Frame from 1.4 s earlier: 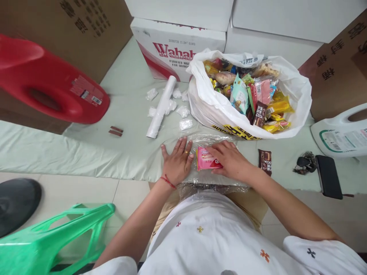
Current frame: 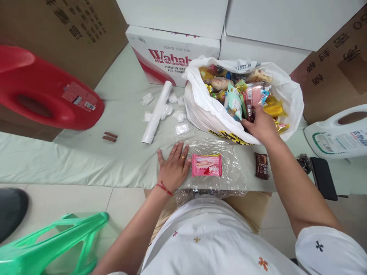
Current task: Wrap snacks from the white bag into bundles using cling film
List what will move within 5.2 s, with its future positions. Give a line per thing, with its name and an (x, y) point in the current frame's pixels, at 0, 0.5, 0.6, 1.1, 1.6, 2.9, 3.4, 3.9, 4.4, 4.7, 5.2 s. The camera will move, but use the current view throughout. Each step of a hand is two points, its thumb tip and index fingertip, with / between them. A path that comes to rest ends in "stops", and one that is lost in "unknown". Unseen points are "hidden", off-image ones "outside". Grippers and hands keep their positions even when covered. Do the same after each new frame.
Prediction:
brown cocoa snack packet: (251, 112) (216, 163) (209, 166) (210, 163) (201, 174) (200, 172) (201, 171) (200, 170) (199, 170) (203, 170) (203, 170)
red snack stick packet: (246, 103) (195, 155) (191, 161) (192, 163) (205, 163) (201, 165) (201, 162) (205, 157) stops
clear cling film sheet: (221, 169) (221, 169) (221, 169) (221, 169) (221, 169) (221, 169) (221, 169) (221, 169) (221, 169) (212, 170) (211, 171)
right hand: (242, 119)/(250, 108) (223, 171)/(215, 155) (217, 173)/(208, 159) (215, 168)/(212, 158) (213, 181)/(205, 177) (207, 175)/(206, 162) (209, 164)/(205, 158) (207, 177)/(202, 165) (205, 175)/(200, 166) (208, 145)/(204, 141) (203, 141)/(202, 143)

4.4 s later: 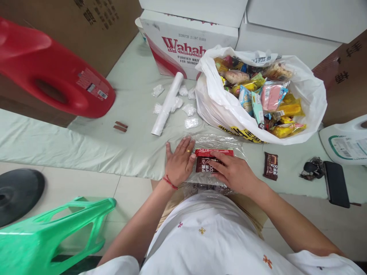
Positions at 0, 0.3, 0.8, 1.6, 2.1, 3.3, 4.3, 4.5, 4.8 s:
brown cocoa snack packet: (207, 165) (211, 165) (211, 165) (207, 166) (206, 166) (219, 167) (219, 163) stops
red snack stick packet: (213, 153) (212, 153) (212, 153) (202, 153) (207, 153) (219, 154) (214, 151) stops
clear cling film sheet: (215, 164) (219, 167) (218, 167) (213, 171) (213, 170) (230, 165) (232, 165) (226, 166) (225, 165)
left hand: (194, 153)/(196, 141) (194, 154)/(195, 140) (194, 158)/(193, 143) (201, 160)/(186, 138) (196, 162)/(202, 156) (217, 170)/(222, 154) (218, 166)/(216, 155) (218, 165)/(216, 157) (219, 164)/(216, 158)
right hand: (214, 171)/(209, 162) (218, 141)/(213, 137) (213, 136)/(211, 138) (210, 159)/(206, 157) (213, 165)/(208, 163) (251, 152)/(243, 144) (265, 162)/(261, 159) (238, 159)/(232, 153) (234, 162)/(226, 159)

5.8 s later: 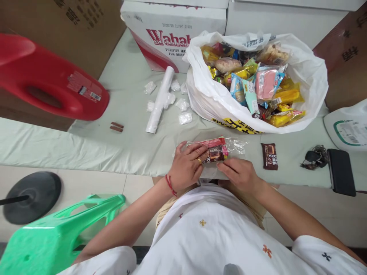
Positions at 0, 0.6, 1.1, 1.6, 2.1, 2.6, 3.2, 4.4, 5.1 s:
brown cocoa snack packet: (214, 155) (206, 157) (205, 158) (203, 156) (216, 156) (216, 153) (216, 153) hidden (200, 157)
red snack stick packet: (210, 144) (204, 145) (201, 145) (200, 144) (196, 144) (213, 141) (212, 142) (208, 141) (201, 144)
clear cling film sheet: (220, 153) (208, 153) (205, 154) (200, 153) (210, 151) (222, 148) (221, 148) (206, 147) (197, 154)
left hand: (201, 163)/(213, 154) (199, 179)/(208, 155) (192, 161)/(198, 161) (179, 147)/(176, 155) (214, 159)/(218, 142) (212, 158)/(217, 141) (213, 158)/(218, 141) (210, 158)/(217, 145) (189, 151)/(180, 153)
right hand: (223, 170)/(216, 168) (214, 148)/(213, 149) (213, 148)/(212, 149) (213, 148)/(213, 150) (215, 147)/(213, 149) (232, 149)/(232, 141) (244, 140)/(244, 137) (202, 158)/(205, 143) (203, 161)/(201, 146)

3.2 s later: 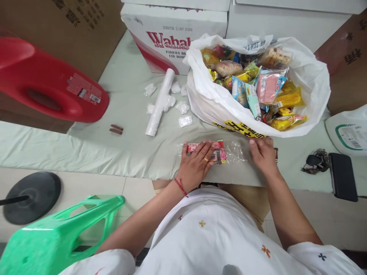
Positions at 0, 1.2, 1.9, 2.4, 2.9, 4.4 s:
brown cocoa snack packet: (216, 157) hidden (199, 161) stops
red snack stick packet: (212, 145) (208, 144) (200, 148) stops
clear cling film sheet: (221, 152) (205, 151) (196, 158) (195, 158) (193, 160) (187, 162)
left hand: (213, 161)/(218, 145) (209, 161)/(217, 149) (188, 155)/(179, 157) (192, 158)/(184, 165) (187, 157)/(185, 159) unknown
right hand: (244, 143)/(244, 140) (202, 162)/(205, 147) (203, 165)/(200, 149) (202, 163)/(201, 153) (202, 163)/(201, 153) (202, 164)/(195, 154)

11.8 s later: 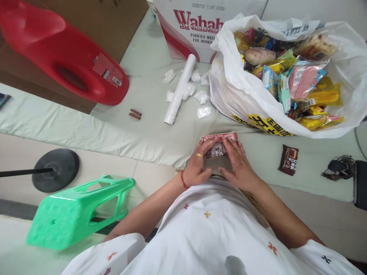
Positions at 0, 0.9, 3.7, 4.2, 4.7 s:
brown cocoa snack packet: (217, 150) (227, 146) hidden hidden hidden
left hand: (214, 165)/(215, 140) (217, 154)/(223, 141) (197, 146)/(198, 146) (201, 147)/(204, 146) (193, 129)/(194, 131)
right hand: (219, 165)/(222, 140) (230, 160)/(230, 137) (324, 138)/(323, 139) (346, 83)/(343, 89) unknown

